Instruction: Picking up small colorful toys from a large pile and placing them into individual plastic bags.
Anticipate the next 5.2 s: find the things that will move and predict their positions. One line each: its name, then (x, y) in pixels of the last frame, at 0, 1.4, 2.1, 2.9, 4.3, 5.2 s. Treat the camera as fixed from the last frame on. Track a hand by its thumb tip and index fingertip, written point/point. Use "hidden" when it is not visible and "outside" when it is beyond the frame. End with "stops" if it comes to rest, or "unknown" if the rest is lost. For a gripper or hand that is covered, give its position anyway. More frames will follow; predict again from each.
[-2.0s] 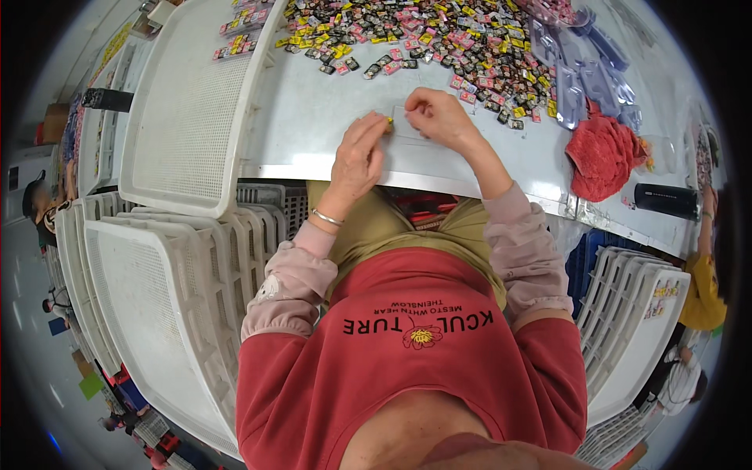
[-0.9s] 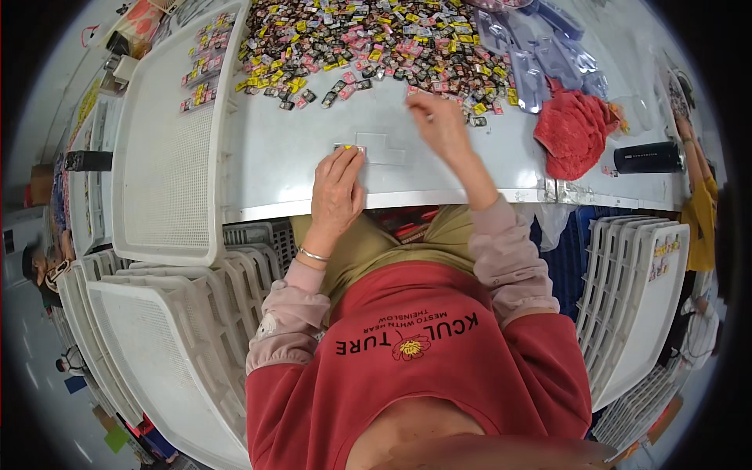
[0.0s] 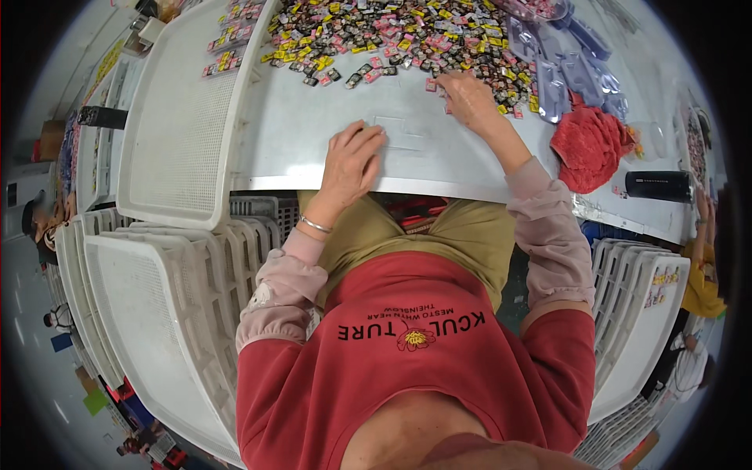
clear plastic blister tray: (397, 135) (386, 131) (384, 137) (384, 137) (378, 133) (390, 134)
left hand: (371, 156)/(382, 133) (374, 156)/(380, 138) (360, 153)/(358, 136) (379, 158)/(378, 114) (370, 156)/(374, 141) (381, 163)/(387, 140)
right hand: (452, 96)/(447, 86) (400, 137)/(402, 134) (415, 127)/(407, 119) (425, 142)/(427, 131) (393, 138)/(393, 131) (464, 112)/(477, 86)

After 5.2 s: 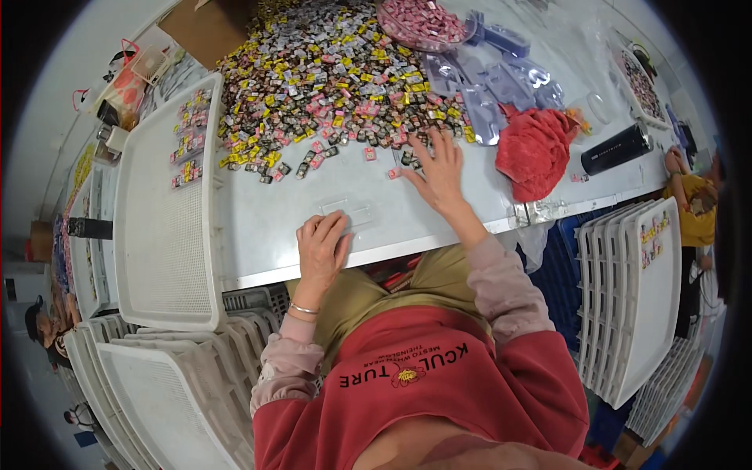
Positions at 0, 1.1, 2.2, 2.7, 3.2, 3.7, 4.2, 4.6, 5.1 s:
black toy packet: hidden hidden hidden (413, 174) (369, 195) (411, 191) stops
dark brown toy packet: hidden hidden hidden hidden hidden hidden (444, 148) (370, 191) (352, 217)
left hand: (347, 240)/(346, 219) (344, 240)/(345, 221) (328, 238)/(329, 224) (263, 249)/(265, 238) (320, 225)/(320, 215) (346, 237)/(347, 222) (337, 238)/(338, 223) (323, 237)/(323, 222) (346, 238)/(348, 225)
right hand: (409, 167)/(413, 139) (456, 82)/(451, 78) (423, 164)/(418, 153) (421, 175)/(415, 163) (374, 189)/(367, 181) (447, 128)/(445, 122) (443, 150)/(440, 137) (374, 198)/(366, 184) (361, 212)/(355, 208)

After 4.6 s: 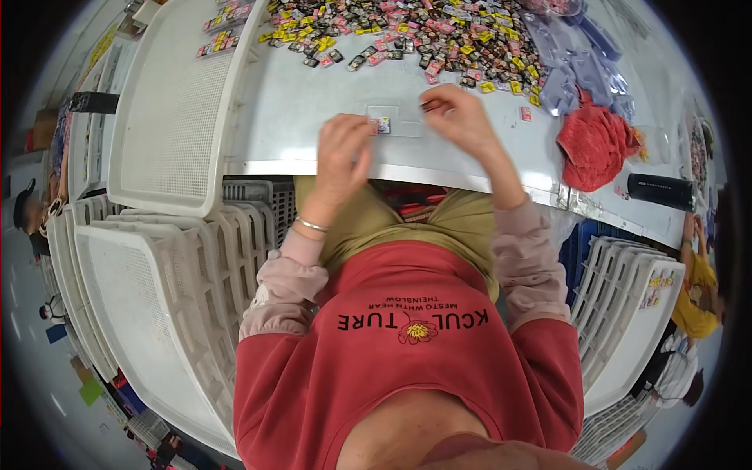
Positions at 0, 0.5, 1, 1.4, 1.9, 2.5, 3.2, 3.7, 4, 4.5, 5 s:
dark brown toy packet: (430, 106) (398, 127) stops
pink toy packet: (451, 90) (451, 90) (451, 90) (451, 90) (451, 88) (409, 127) (404, 128) (401, 129) (402, 127) (395, 125) (399, 112)
left hand: (359, 137)/(365, 121) (384, 146)/(391, 133) (389, 148)/(397, 128) (391, 147)/(398, 130) (375, 138)/(377, 112) (390, 145)/(396, 128) unknown
right hand: (428, 116)/(423, 99) (407, 125)/(402, 119) (410, 138)/(407, 131) (478, 131)/(476, 116) (449, 94)/(446, 82) (424, 127)/(413, 117) (419, 136)/(412, 128) (405, 133)/(405, 122) (404, 132)/(406, 123) (402, 129)/(403, 116) (406, 118)/(404, 107)

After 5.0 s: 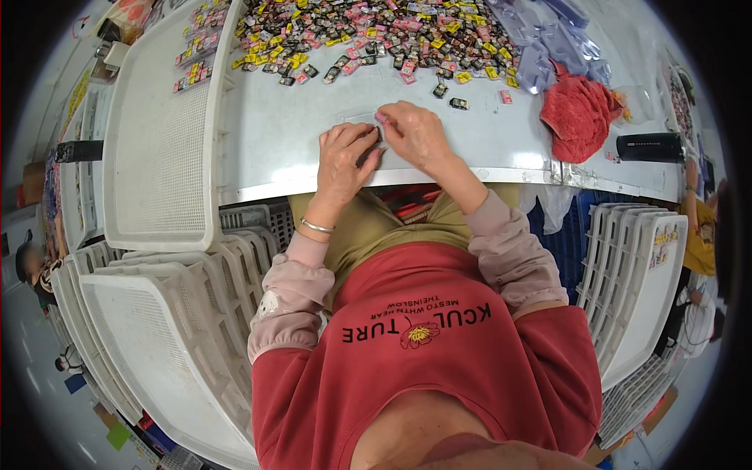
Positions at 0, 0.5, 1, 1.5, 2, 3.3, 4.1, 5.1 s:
clear plastic blister tray: (358, 123) (380, 138) (363, 123) (365, 134) (362, 132) hidden (363, 125) (362, 126)
pink toy packet: (381, 117) (381, 129) stops
yellow toy packet: (463, 76) (463, 76) (463, 76) (462, 78) (460, 78) hidden (398, 122) (395, 129)
left hand: (377, 151)/(377, 135) (377, 152)/(376, 138) (376, 151)/(377, 136) (366, 145)/(364, 125) (287, 133)/(287, 121) (360, 115)/(363, 107) (381, 151)/(385, 130) (382, 157)/(387, 131)
right hand: (388, 122)/(384, 111) (381, 123)/(379, 117) (390, 134)/(386, 133) (464, 81)/(458, 71) (462, 86)/(466, 76) (409, 105)/(401, 96) (402, 125)/(403, 120) (409, 132)/(400, 124)

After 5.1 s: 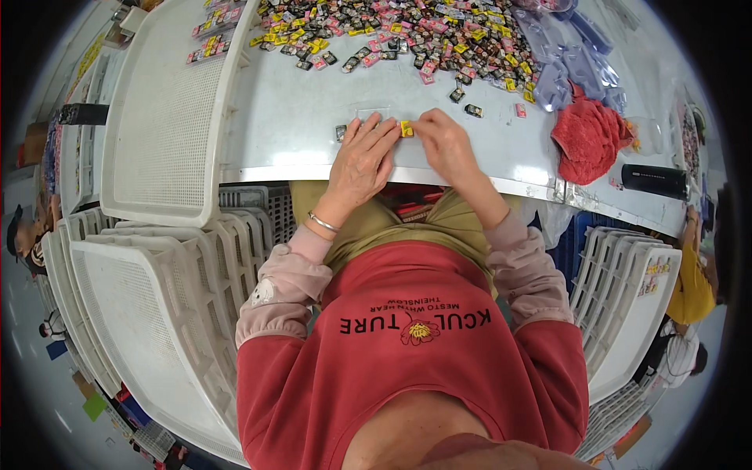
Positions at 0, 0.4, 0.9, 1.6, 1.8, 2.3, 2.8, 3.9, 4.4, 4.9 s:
black toy packet: (474, 110) (474, 110) (474, 110) (474, 110) (465, 106) (444, 94) (387, 90) (391, 103) (373, 112) (370, 113)
pink toy packet: (428, 69) (427, 69) (401, 86) (364, 114) (361, 115) (361, 115) (361, 115) (361, 115) hidden hidden
left hand: (389, 154)/(397, 129) (397, 156)/(403, 126) (345, 146)/(332, 123) (364, 151)/(360, 132) (362, 154)/(355, 128) (361, 124)/(355, 106) (368, 93)/(376, 91) (348, 103)/(345, 93) (375, 147)/(371, 123) (374, 147)/(369, 125)
right hand: (419, 133)/(411, 124) (444, 82)/(435, 66) (393, 96)/(390, 80) (377, 122)/(368, 114) (437, 109)/(433, 96) (445, 107)/(451, 95) (394, 100)/(391, 81) (395, 101)/(394, 100) (384, 118)/(383, 115) (387, 116)/(372, 105)

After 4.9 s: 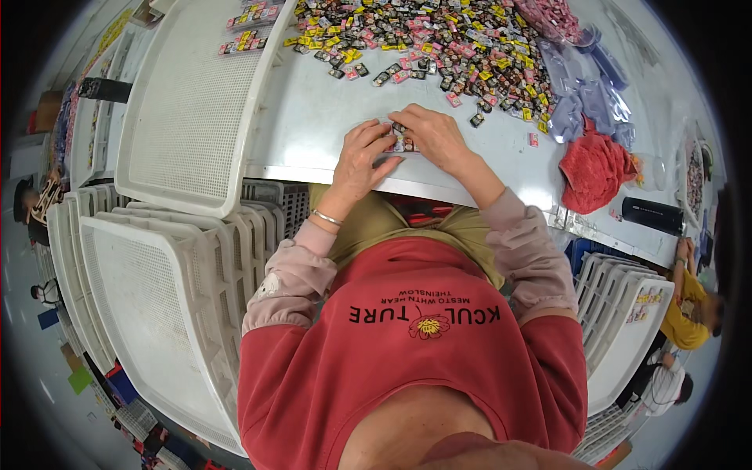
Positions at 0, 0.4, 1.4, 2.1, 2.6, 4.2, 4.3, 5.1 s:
clear plastic blister tray: (397, 140) (400, 140) (399, 140) (398, 141) (401, 139) (415, 135) (416, 135) (421, 137)
left hand: (396, 159)/(393, 138) (396, 160)/(394, 141) (395, 160)/(394, 140) (395, 161)/(394, 140) (396, 161)/(395, 141) (399, 161)/(410, 135) stops
right hand: (411, 131)/(398, 118) (408, 127)/(401, 120) (407, 135)/(403, 123) (404, 136)/(402, 121) (405, 124)/(404, 117) (439, 44)/(444, 33) (453, 38)/(460, 27) (488, 37)/(483, 28)

